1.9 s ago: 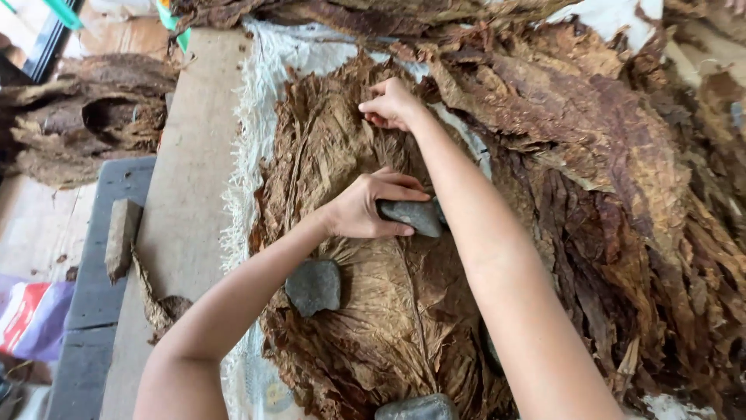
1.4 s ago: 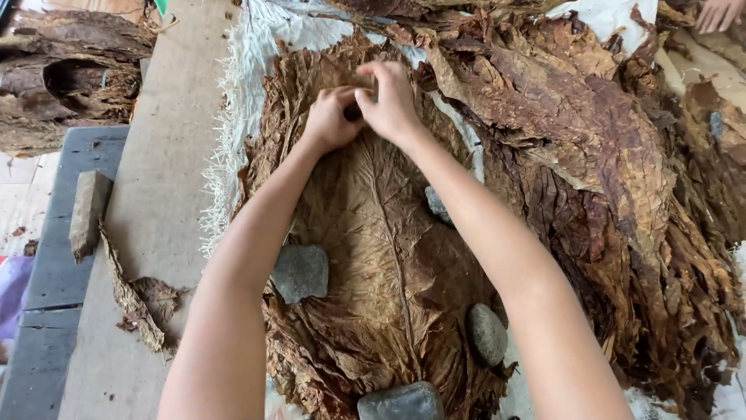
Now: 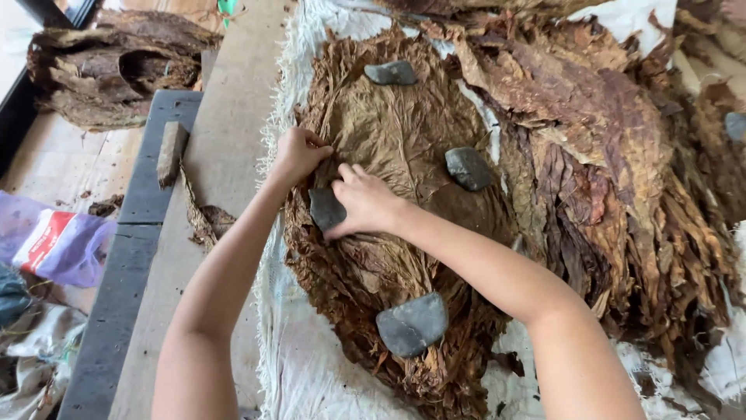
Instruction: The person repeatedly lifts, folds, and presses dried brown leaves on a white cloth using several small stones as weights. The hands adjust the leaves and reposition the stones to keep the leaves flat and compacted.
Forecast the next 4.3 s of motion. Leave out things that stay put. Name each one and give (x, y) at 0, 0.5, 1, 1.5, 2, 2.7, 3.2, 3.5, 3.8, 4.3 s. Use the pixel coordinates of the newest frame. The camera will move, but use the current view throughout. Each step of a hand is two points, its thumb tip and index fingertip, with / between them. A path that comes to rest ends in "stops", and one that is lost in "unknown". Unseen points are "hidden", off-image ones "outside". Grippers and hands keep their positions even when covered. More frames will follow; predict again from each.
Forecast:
squarish grey-green stone: (326, 209) (360, 174) (334, 147) stops
large blue-grey stone: (413, 324) (413, 324) (413, 324) (413, 324) (394, 326) (392, 268) stops
left hand: (336, 152)/(327, 144) (319, 120)/(317, 118) (314, 151)/(313, 149) (359, 269)/(364, 254) (359, 279)/(367, 263) (368, 175)/(384, 149) (379, 211)/(389, 178) (379, 207)/(386, 176) (410, 200)/(423, 181) (437, 245)/(449, 235)
right hand: (330, 245)/(343, 197) (347, 219)/(362, 155) (326, 172)/(332, 127) (359, 264)/(348, 235) (396, 366)/(396, 300) (395, 223)/(387, 185) (463, 219)/(449, 195) (498, 241)/(487, 221) (544, 271)/(552, 262) (627, 207)/(635, 219)

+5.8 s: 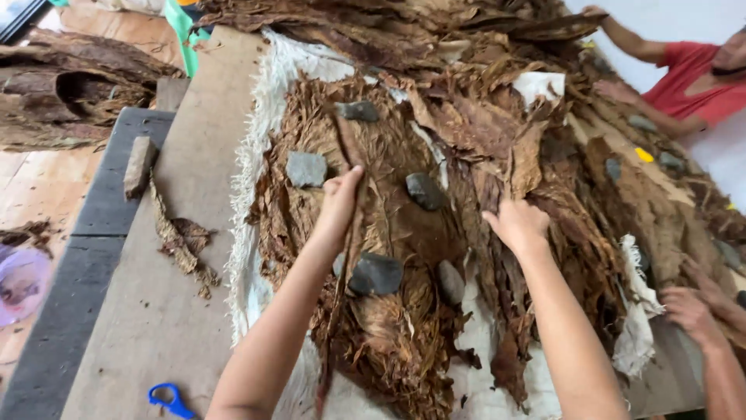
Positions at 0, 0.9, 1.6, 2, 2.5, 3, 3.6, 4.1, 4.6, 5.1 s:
long reddish-brown dried leaf: (347, 216) (387, 206) (409, 168) (427, 167) (462, 142) (440, 162) (458, 122) (429, 105) (380, 107) (379, 144)
left hand: (363, 168)/(356, 186) (328, 162)/(332, 169) (418, 138)/(399, 143) (393, 93)/(402, 107) (473, 63)/(437, 104) (468, 104)/(470, 14) (419, 38)/(423, 55) outside (403, 139)/(387, 134) (349, 114)/(344, 123)
right hand: (483, 218)/(503, 218) (439, 157)/(434, 156) (438, 90)/(420, 99) (448, 122)/(444, 116) (520, 56)/(510, 96) (452, 73)/(448, 59) (525, 59)/(472, 35) (517, 47)/(499, 49) (372, 107)/(396, 107) (418, 129)/(418, 130)

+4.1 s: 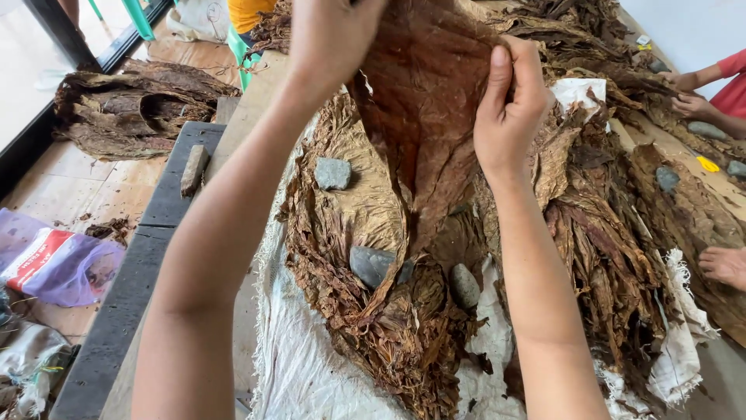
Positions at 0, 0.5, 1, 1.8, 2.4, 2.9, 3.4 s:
long reddish-brown dried leaf: (425, 105) (397, 111) (402, 148) (404, 164) (403, 176) (403, 184) (403, 201)
left hand: (356, 11)/(353, 16) (419, 141)/(406, 137) (374, 121)/(370, 129) (362, 139)/(340, 138) (411, 195)/(400, 194) (415, 218)/(407, 176) (378, 235)/(397, 227)
right hand: (501, 51)/(488, 53) (385, 110)/(412, 112) (439, 133)/(440, 135) (446, 160)/(449, 159) (413, 211)/(422, 206) (426, 224)/(426, 209) (427, 251)/(429, 210)

